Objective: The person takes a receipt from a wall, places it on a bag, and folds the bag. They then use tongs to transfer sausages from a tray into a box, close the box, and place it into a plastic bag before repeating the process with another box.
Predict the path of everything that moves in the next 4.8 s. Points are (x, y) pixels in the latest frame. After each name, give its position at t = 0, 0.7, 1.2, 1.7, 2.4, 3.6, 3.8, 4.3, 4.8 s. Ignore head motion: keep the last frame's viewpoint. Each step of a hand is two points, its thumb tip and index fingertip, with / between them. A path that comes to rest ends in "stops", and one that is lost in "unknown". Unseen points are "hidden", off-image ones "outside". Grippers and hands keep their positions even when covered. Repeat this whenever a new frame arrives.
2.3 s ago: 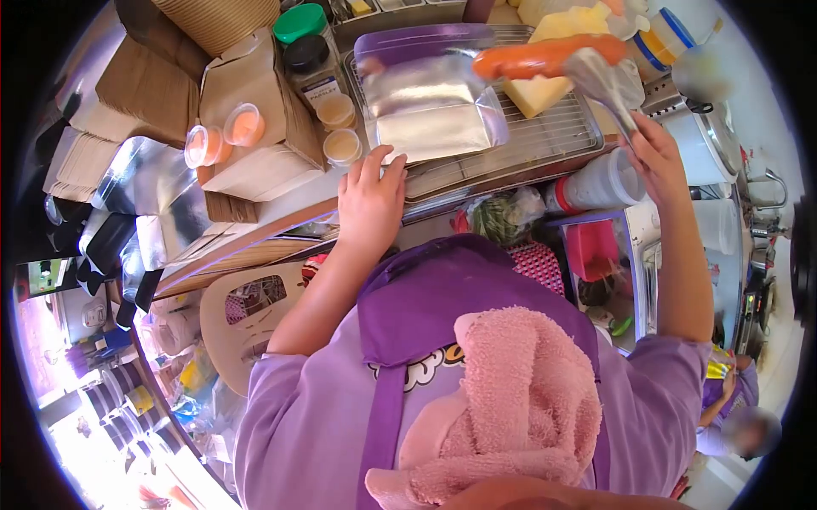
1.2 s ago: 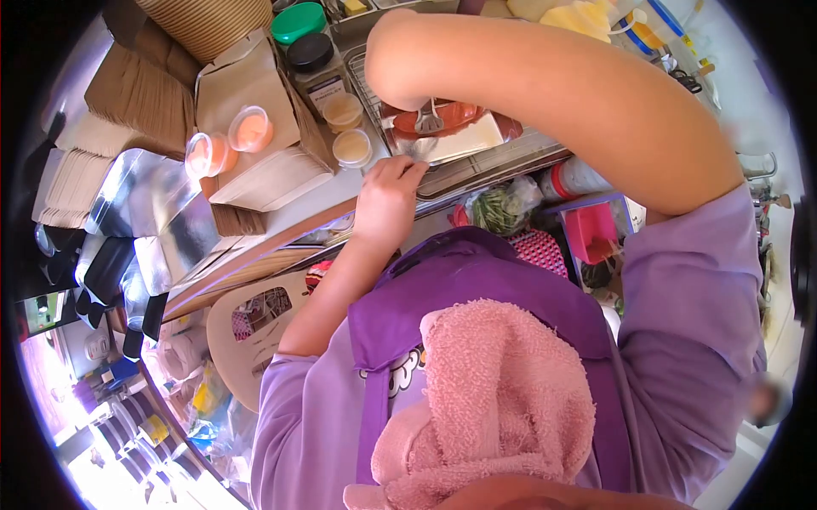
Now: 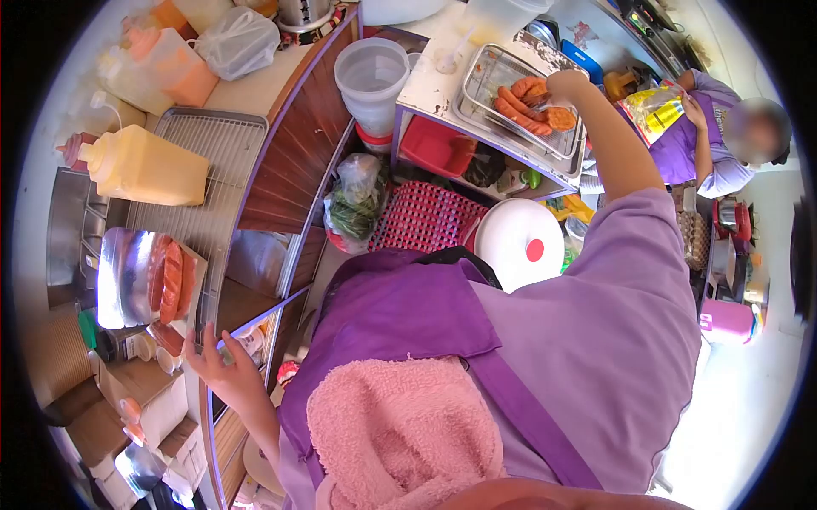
metal tongs: (541, 97) (557, 74) (525, 25) (139, 286) hidden (534, 103) (552, 112) (545, 110) (533, 106)
red sausage: (521, 102) (532, 54) (490, 7) (150, 282) (186, 303) (186, 292) stops
left hand: (221, 335)/(206, 322) (227, 328)/(214, 315) (209, 351)/(198, 339) (187, 369)/(175, 362) (178, 364)/(175, 359) (181, 369)/(171, 364) (178, 364)/(167, 360) (181, 356)/(171, 353) (197, 342)/(183, 336)
right hand: (555, 103)/(557, 93) (579, 86)/(576, 83) (569, 43)/(558, 33) (135, 261)/(116, 252) (148, 312)/(144, 302) (545, 105)/(531, 110) (558, 119)/(549, 131) (552, 124)/(546, 136) (545, 137)/(557, 125)

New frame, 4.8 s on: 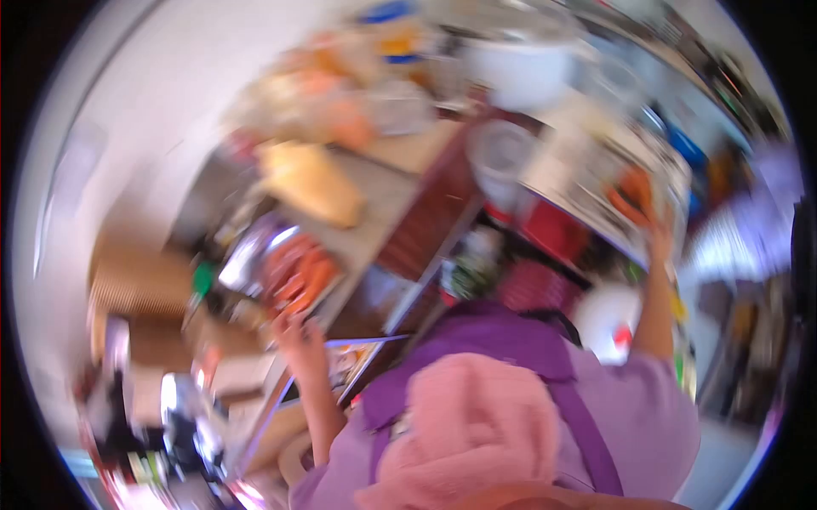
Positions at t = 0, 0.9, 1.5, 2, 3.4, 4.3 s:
metal tongs: (632, 195) (610, 188) (605, 209) stops
left hand: (311, 324)/(301, 315) (370, 306)/(364, 296) (377, 321)/(373, 310) (273, 331)/(263, 326) (296, 326)/(293, 313) (264, 276)/(242, 272)
right hand: (644, 227)/(654, 215) (616, 208)/(634, 203) (505, 343)/(487, 332) (385, 269)/(379, 262) (313, 325)/(299, 317) (326, 316)/(310, 287)

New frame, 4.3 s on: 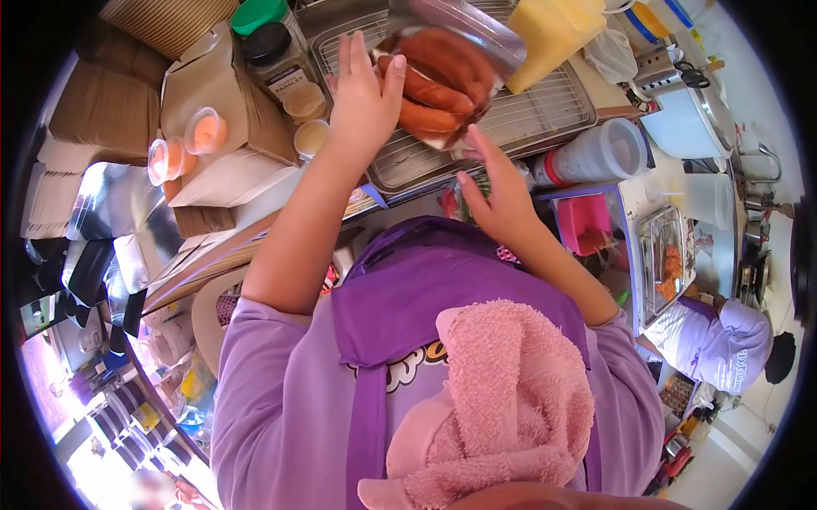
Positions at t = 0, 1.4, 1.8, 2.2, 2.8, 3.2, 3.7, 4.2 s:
red sausage: (430, 89) (404, 72) (416, 73) (448, 124) (442, 119) (445, 118) (438, 118) (419, 115)
red sausage: (424, 119) (375, 82) (403, 97) (459, 150) (455, 144) (457, 144) (446, 144) (423, 142)
foil-lined kraft takeout box: (440, 79) (417, 66) (419, 63) (441, 103) (438, 108) (440, 105) (434, 105) (420, 98)
left hand: (402, 62)/(358, 32) (413, 123)/(401, 92) (455, 172)/(403, 118) (391, 53)/(375, 40) (387, 39)/(389, 45) (392, 45)/(391, 55) (390, 38)/(388, 45) (375, 34)/(373, 38)
right hand: (462, 177)/(475, 129) (460, 111)/(445, 83) (453, 15)/outside (446, 38)/(439, 27) (431, 52)/(414, 40) (400, 36)/(415, 34) (424, 44)/(433, 44) (428, 38)/(433, 41)

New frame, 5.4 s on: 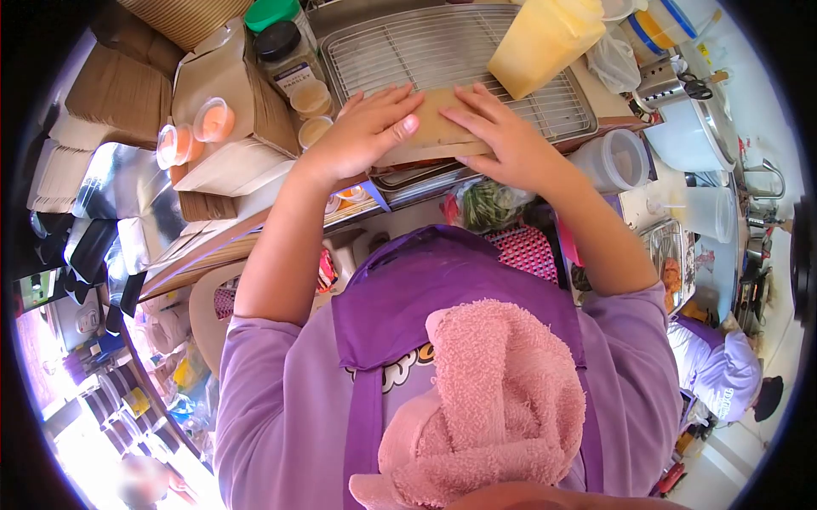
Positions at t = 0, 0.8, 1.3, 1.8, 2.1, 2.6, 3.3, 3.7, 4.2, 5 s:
foil-lined kraft takeout box: (434, 125) (423, 110) (425, 109) (438, 129) (432, 134) (428, 132) (427, 129) (424, 129) (427, 126) (295, 369)
left hand: (416, 125)/(418, 95) (364, 153)/(362, 119) (364, 139)/(327, 80) (366, 149)/(393, 118) (367, 162)/(405, 128) (389, 168)/(406, 127) (402, 177)/(420, 140) (400, 151)/(395, 119) (388, 153)/(372, 152) (303, 399)/(293, 378)
right hand: (469, 154)/(448, 110) (483, 101)/(488, 70) (488, 103)/(489, 74) (489, 117)/(472, 94) (502, 123)/(468, 105) (480, 151)/(455, 117) (468, 171)/(444, 138) (470, 138)/(464, 112) (480, 118)/(471, 111) (298, 340)/(292, 327)

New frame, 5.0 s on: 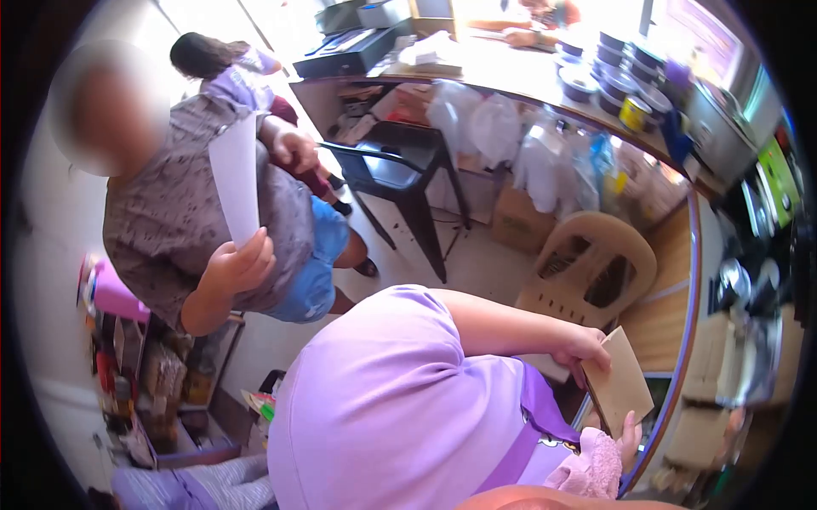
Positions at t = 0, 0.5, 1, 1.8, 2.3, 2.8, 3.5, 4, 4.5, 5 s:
foil-lined kraft takeout box: (618, 380) (601, 212) (574, 138) (552, 100) (553, 96) (550, 87) (534, 81) (526, 82) stops
piece of clear tape: hidden hidden hidden hidden (687, 163) (637, 129) (540, 87) (532, 83) (526, 77) hidden
left hand: (606, 372)/(612, 367) (582, 190)/(588, 191) (562, 119)/(564, 127) (541, 81)/(540, 91) (541, 79)/(539, 86) (539, 78)/(538, 83) (527, 79)/(524, 76) (516, 75)/(515, 78) (511, 75)/(510, 78) (512, 67)/(512, 73)
right hand: (635, 413)/(633, 401) (627, 228)/(623, 226) (697, 150)/(697, 153) (697, 146)/(695, 147) (691, 156)/(689, 161) (585, 93)/(582, 95) (542, 87)/(545, 98) (532, 85)/(534, 91) (532, 82)/(535, 74) (534, 91)/(534, 70)

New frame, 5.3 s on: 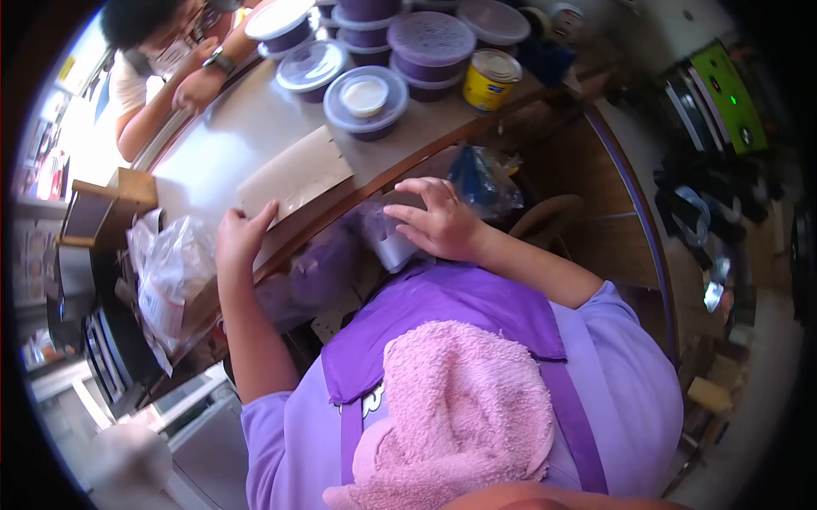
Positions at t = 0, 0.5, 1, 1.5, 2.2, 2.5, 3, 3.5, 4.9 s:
foil-lined kraft takeout box: (294, 176) (329, 173) (329, 173) hidden hidden hidden hidden hidden hidden
foil-lined kraft takeout box: hidden hidden (717, 263) (731, 277) (731, 274) (729, 269) (727, 269) (739, 276) (642, 364)
left hand: (273, 206)/(243, 220) (341, 185)/(318, 157) (534, 247)/(558, 239) (636, 359)/(649, 357) (658, 361)/(668, 361) (680, 337)/(696, 328) (687, 303)/(708, 285) (690, 304)/(712, 290) (636, 355)/(638, 353)
right hand: (406, 229)/(392, 210) (605, 243)/(611, 236) (703, 280)/(703, 279) (711, 291)/(709, 291) (714, 282)/(712, 278) (710, 280)/(709, 273) (705, 284)/(706, 278) (722, 286)/(723, 280) (633, 482)/(637, 482)

